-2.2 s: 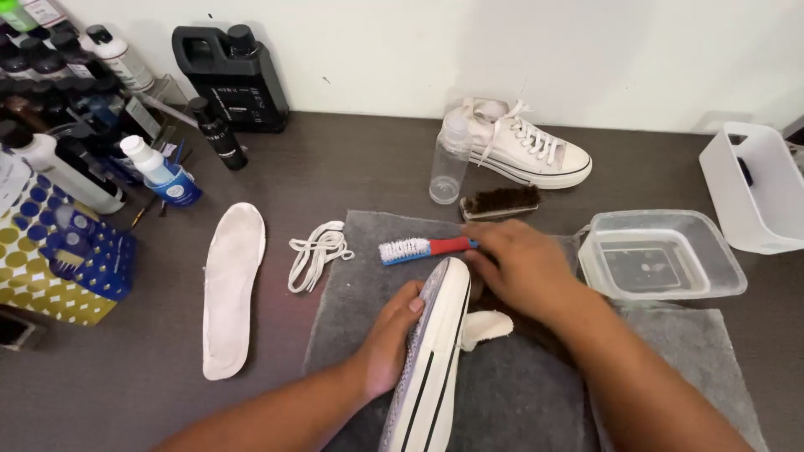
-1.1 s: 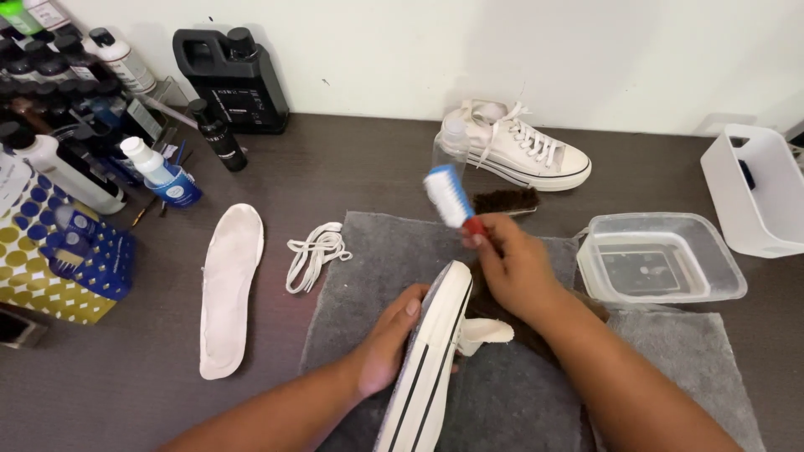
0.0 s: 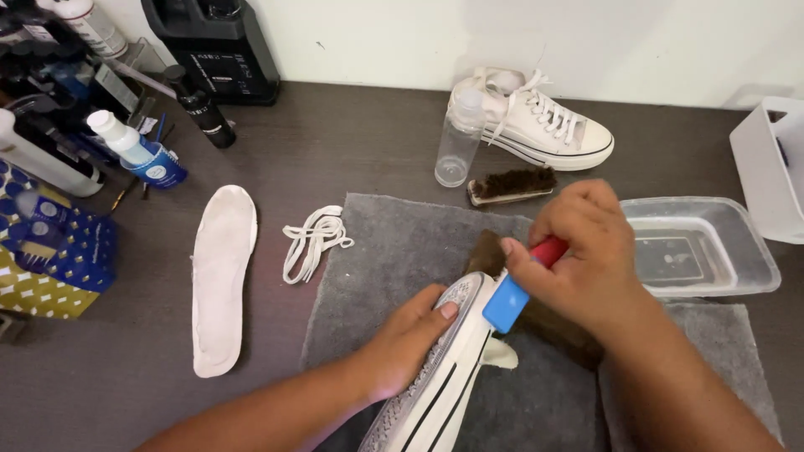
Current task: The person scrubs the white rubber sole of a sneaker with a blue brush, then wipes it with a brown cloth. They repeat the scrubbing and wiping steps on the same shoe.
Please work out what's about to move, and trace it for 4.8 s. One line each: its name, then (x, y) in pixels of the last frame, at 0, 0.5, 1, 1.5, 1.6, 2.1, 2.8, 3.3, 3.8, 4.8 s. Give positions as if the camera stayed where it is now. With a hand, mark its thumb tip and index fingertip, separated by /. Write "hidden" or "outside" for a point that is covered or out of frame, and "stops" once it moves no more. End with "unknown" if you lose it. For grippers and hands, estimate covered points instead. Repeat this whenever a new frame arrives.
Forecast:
blue and red scrub brush: (528, 272) (489, 333) (468, 395) (506, 289) (495, 311) (464, 386) (471, 358) (469, 375) (507, 283) (465, 401)
white sneaker without laces: (433, 374) (431, 380) (423, 389) (434, 378) (431, 381) (422, 395) (420, 391) (420, 388) (436, 377) (420, 387)
left hand: (455, 304)/(469, 315) (456, 308)/(467, 318) (456, 307)/(459, 323) (452, 305)/(459, 319) (456, 304)/(464, 317) (456, 304)/(451, 324) (457, 303)/(462, 322) (453, 306)/(460, 320) (452, 307)/(461, 320) (449, 311)/(448, 328)
right hand: (505, 238)/(541, 249) (492, 279)/(500, 299) (446, 339)/(484, 359) (500, 239)/(531, 271) (490, 253)/(517, 285) (443, 329)/(479, 345) (460, 302)/(484, 315) (451, 319)/(472, 335) (502, 236)/(528, 264) (442, 342)/(482, 355)

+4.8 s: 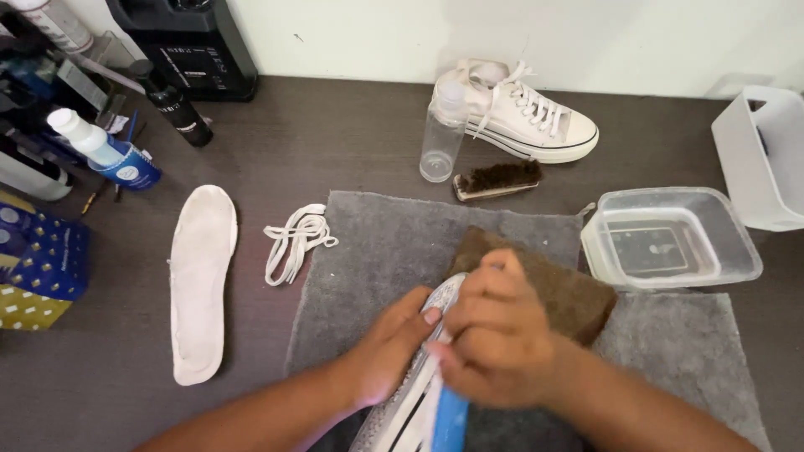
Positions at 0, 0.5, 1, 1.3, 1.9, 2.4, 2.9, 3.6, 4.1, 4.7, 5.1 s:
blue and red scrub brush: (454, 402) (489, 306) (490, 306) (493, 292) (454, 402) (476, 327) (496, 283) (476, 335) (496, 270) (453, 377) (460, 378)
white sneaker without laces: (411, 387) (426, 375) (427, 373) (425, 373) (413, 389) (423, 376) (426, 377) (425, 378) (425, 376) (415, 388) (414, 391)
left hand: (438, 309)/(438, 326) (435, 308)/(449, 320) (436, 308)/(454, 319) (433, 307)/(445, 322) (440, 311)/(447, 326) (435, 308)/(450, 317) (437, 306)/(446, 321) (438, 306)/(442, 325) (435, 304)/(447, 325) (441, 310)/(437, 329) (445, 314)/(445, 329)
right hand: (429, 343)/(470, 354) (480, 255)/(494, 262) (489, 252)/(511, 277) (490, 248)/(503, 251) (429, 351)/(472, 362) (462, 268)/(486, 295) (490, 232)/(524, 266) (472, 281)/(489, 302) (501, 222)/(527, 257) (441, 327)/(472, 341) (434, 321)/(475, 337)

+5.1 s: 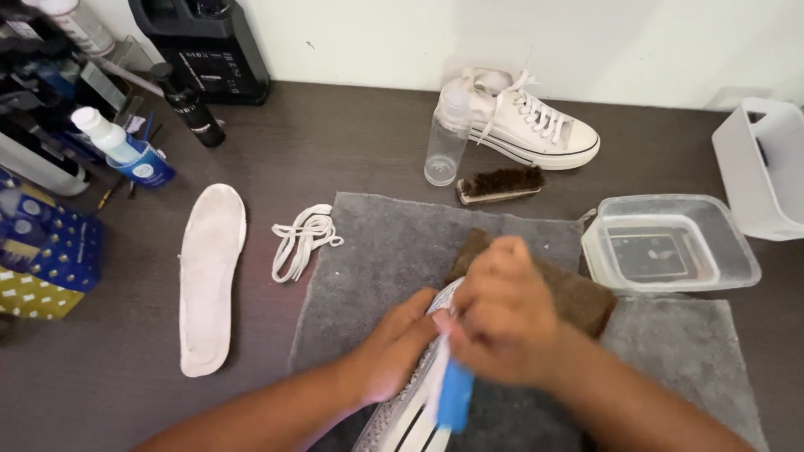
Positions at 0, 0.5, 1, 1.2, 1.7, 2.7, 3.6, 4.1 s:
blue and red scrub brush: (460, 370) (498, 284) (495, 297) (465, 372) (496, 289) (453, 393) (498, 284) (495, 289)
white sneaker without laces: (413, 387) (430, 376) (430, 376) (418, 381) (428, 374) (408, 394) (429, 377) (432, 377)
right hand: (436, 315)/(475, 332) (486, 237)/(517, 266) (487, 245)/(515, 275) (453, 321)/(477, 330) (489, 243)/(515, 271) (432, 337)/(468, 352) (482, 244)/(504, 268) (490, 238)/(514, 269)

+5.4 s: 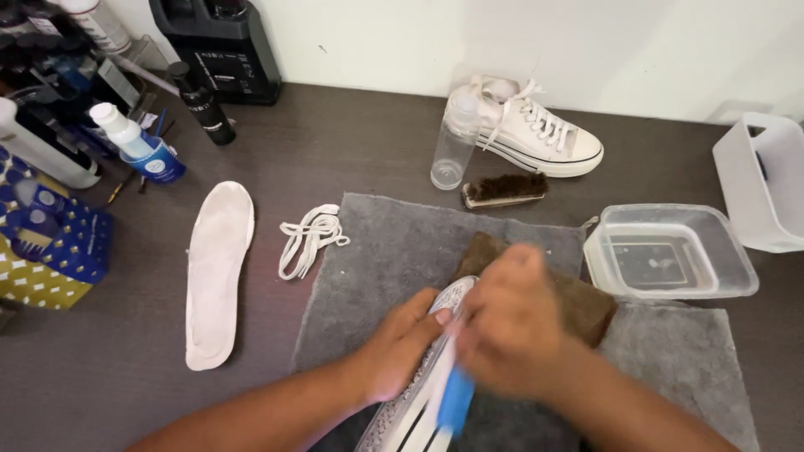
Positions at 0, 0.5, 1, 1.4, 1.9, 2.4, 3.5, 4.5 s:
blue and red scrub brush: (461, 375) (465, 377) (495, 302) (501, 300) (486, 328) (450, 408) (479, 334) (501, 280)
white sneaker without laces: (418, 383) (421, 380) (430, 375) (431, 377) (430, 378) (413, 393) (427, 378) (434, 377)
right hand: (458, 326)/(476, 342) (452, 325)/(479, 336) (488, 258)/(513, 282) (491, 257)/(517, 282) (485, 274)/(504, 299) (430, 354)/(475, 371) (480, 274)/(489, 293) (493, 241)/(510, 266)

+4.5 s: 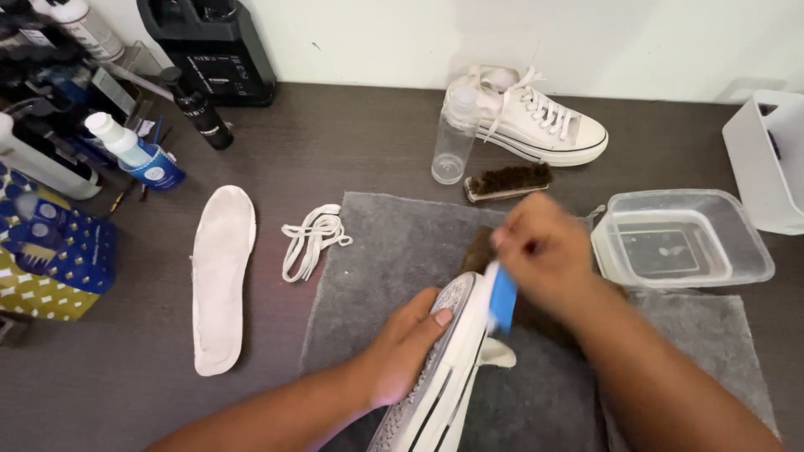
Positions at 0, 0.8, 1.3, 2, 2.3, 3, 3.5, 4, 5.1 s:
blue and red scrub brush: (505, 275) (505, 279) (487, 314) (497, 297) (465, 374) (459, 388) (485, 333) (505, 278) (493, 321)
white sneaker without laces: (440, 374) (438, 373) (436, 374) (436, 375) (428, 377) (418, 388) (432, 377) stops
right hand: (495, 236)/(514, 261) (501, 234)/(524, 262) (490, 259)/(506, 284) (499, 245)/(527, 275) (473, 322)/(485, 337) (441, 335)/(477, 350) (473, 279)/(489, 303) (498, 229)/(531, 257) (478, 267)/(503, 292)

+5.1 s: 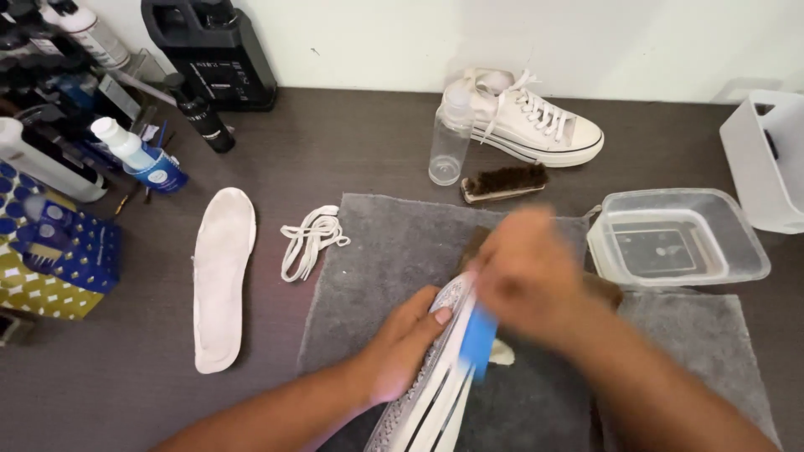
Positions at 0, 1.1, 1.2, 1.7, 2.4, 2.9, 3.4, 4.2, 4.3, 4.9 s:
blue and red scrub brush: (484, 316) (534, 235) (519, 228) (437, 241) (425, 265) (436, 266) stops
white sneaker without laces: (432, 374) (438, 370) (437, 370) (430, 367) (426, 368) (425, 365) (426, 367) (429, 367) (429, 367) (391, 432)
brown cloth: (546, 291) (546, 291) (546, 291) (546, 291) (546, 291) (514, 293) (534, 307) (513, 240) (474, 240) (365, 301)
left hand: (448, 310)/(454, 321) (444, 307)/(453, 325) (439, 307)/(443, 326) (432, 310)/(449, 326) (431, 307)/(464, 302) (423, 308)/(462, 306) (424, 309)/(462, 307) (434, 306)/(467, 304) (433, 307)/(459, 311) (415, 299)/(435, 302)
right hand: (472, 265)/(496, 289) (549, 186)/(548, 231) (531, 182)/(523, 223) (446, 249)/(439, 239) (440, 284)/(431, 263) (497, 300)/(521, 255) (511, 307)/(518, 279) (533, 244)/(541, 194) (499, 270)/(507, 202) (436, 374)/(396, 328)

